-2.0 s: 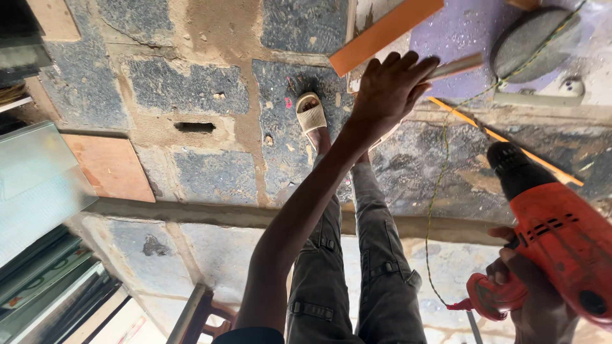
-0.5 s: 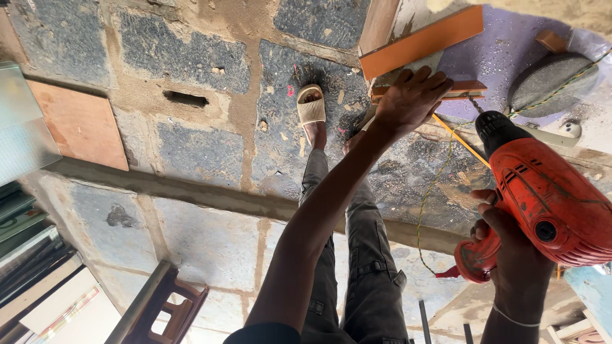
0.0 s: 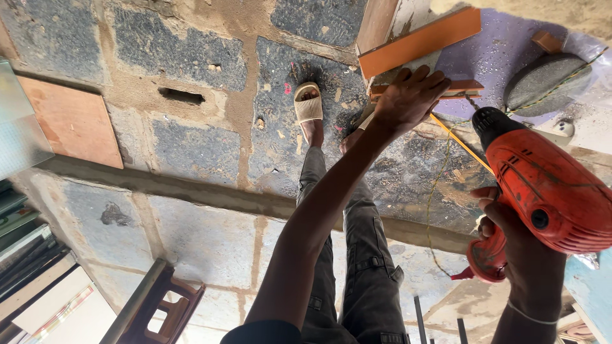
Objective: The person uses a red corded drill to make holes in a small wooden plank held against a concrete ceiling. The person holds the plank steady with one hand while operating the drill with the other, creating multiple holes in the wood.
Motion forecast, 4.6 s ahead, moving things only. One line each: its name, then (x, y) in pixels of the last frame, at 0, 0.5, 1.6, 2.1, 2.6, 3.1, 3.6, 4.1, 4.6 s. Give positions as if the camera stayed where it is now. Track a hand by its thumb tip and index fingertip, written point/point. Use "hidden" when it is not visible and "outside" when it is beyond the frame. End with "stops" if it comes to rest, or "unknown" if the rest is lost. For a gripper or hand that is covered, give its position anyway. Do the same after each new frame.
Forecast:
red corded drill: (534, 182) (546, 182) (531, 186) (540, 185) (534, 194) (526, 196) (524, 197) (527, 197) (519, 199)
left hand: (439, 99)/(444, 81) (443, 97)/(444, 84) (439, 104)/(442, 91) stops
right hand: (487, 206)/(492, 193) (515, 190)/(520, 179) (496, 214)/(506, 200) (497, 213)/(506, 209) (490, 216)/(497, 219) (481, 218)/(488, 220) (482, 219)/(487, 221) (484, 216)/(495, 211) (480, 218)/(486, 219)

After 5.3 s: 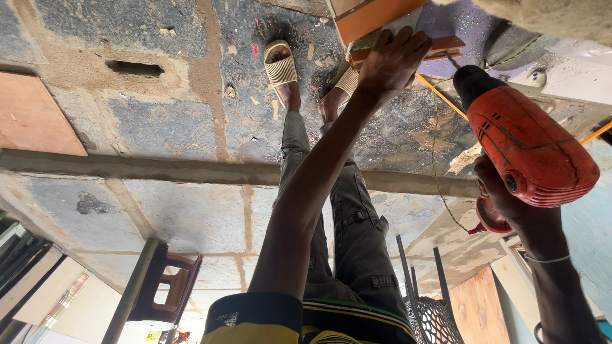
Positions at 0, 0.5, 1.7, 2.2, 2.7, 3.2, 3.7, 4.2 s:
red corded drill: (517, 140) (513, 142) (526, 135) stops

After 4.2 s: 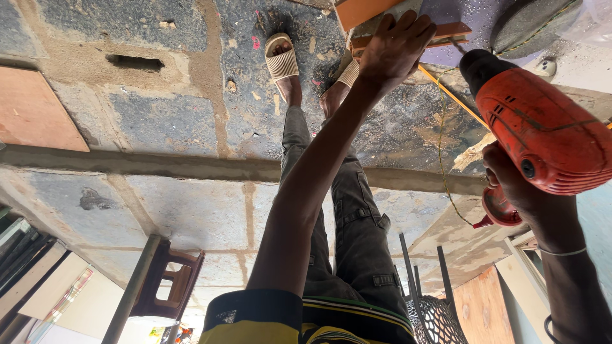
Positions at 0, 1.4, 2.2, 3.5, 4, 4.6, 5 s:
red corded drill: (534, 124) (530, 124) (547, 112) (506, 121) (521, 115) (524, 112) (514, 113)
left hand: (424, 44)/(427, 28) (423, 39)/(431, 25) (420, 38)/(425, 28) (416, 40)/(425, 22) (417, 39)/(426, 22) (420, 34)/(426, 25) (419, 32)/(424, 24)
right hand: (487, 158)/(494, 151) (481, 151)/(484, 134) (498, 143)/(502, 135) (464, 147)/(470, 124) (474, 146)/(476, 130) (478, 146)/(481, 143) (474, 142)/(476, 146)

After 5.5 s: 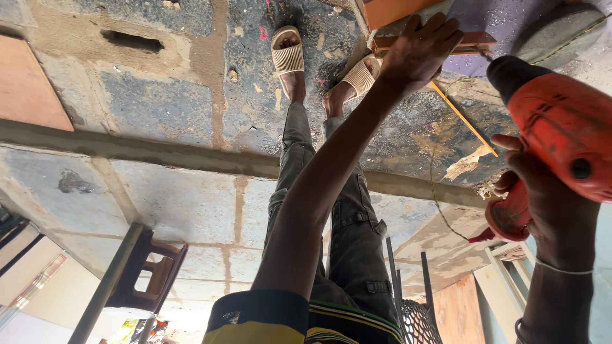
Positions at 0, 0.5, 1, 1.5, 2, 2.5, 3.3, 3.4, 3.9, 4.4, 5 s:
red corded drill: (562, 132) (563, 131) (570, 131) (567, 131) (565, 129) (568, 129) (555, 128) (562, 131) (562, 123) (549, 124) (550, 129)
right hand: (512, 155)/(520, 129) (508, 157)/(509, 141) (514, 157)/(521, 137) (509, 156)/(514, 147) (512, 154)/(516, 138) (515, 155)/(521, 140) (500, 154)/(516, 144) (506, 151)/(519, 143) (511, 147)/(516, 138) (499, 145)/(510, 129) (501, 154)/(512, 156)

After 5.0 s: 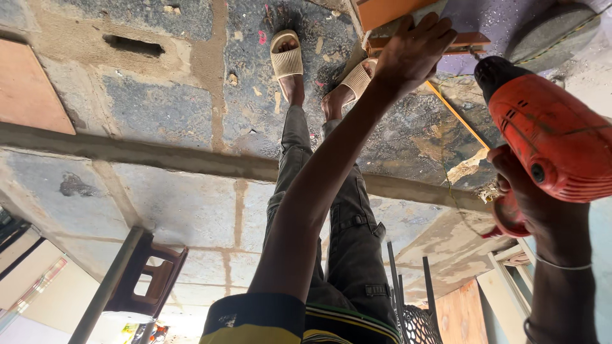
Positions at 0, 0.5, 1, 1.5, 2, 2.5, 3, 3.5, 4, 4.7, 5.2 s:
red corded drill: (543, 132) (550, 111) (555, 145) (586, 193) (583, 201) (587, 169) (577, 156) (579, 155) (580, 154) (582, 152) (558, 146)
small wooden plank: (428, 44) (429, 44) (429, 44) (440, 38) (445, 33) stops
left hand: (438, 49)/(449, 31) (439, 47)/(447, 33) (439, 45)/(447, 31) (455, 41)/(462, 22) (447, 34)/(483, 7) (466, 37)/(477, 11) (462, 42)/(472, 16) (461, 42)/(471, 17) (463, 41)/(472, 16) stops
right hand: (495, 156)/(506, 159) (499, 137)/(512, 120) (505, 171)/(516, 156) (526, 212)/(544, 176) (522, 216)/(539, 195) (524, 190)/(551, 154) (513, 173)/(545, 140) (516, 174)/(544, 146) (518, 171)/(546, 139) (533, 154)/(574, 127) (506, 167)/(556, 120)

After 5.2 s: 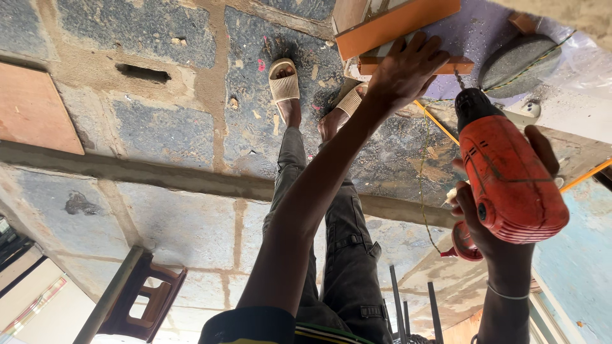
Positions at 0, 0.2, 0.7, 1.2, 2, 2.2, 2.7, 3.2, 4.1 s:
red corded drill: (505, 172) (511, 176) (535, 186) (532, 185) (528, 180) (528, 180) (528, 182) (532, 175) (540, 168)
right hand: (463, 191)/(502, 149) (459, 189)/(476, 163) (495, 199)/(496, 182) (488, 198)/(496, 181) (483, 195)/(489, 180) (482, 195)/(487, 184) (483, 196)/(487, 182) (473, 189)/(481, 174) (491, 190)/(499, 178)

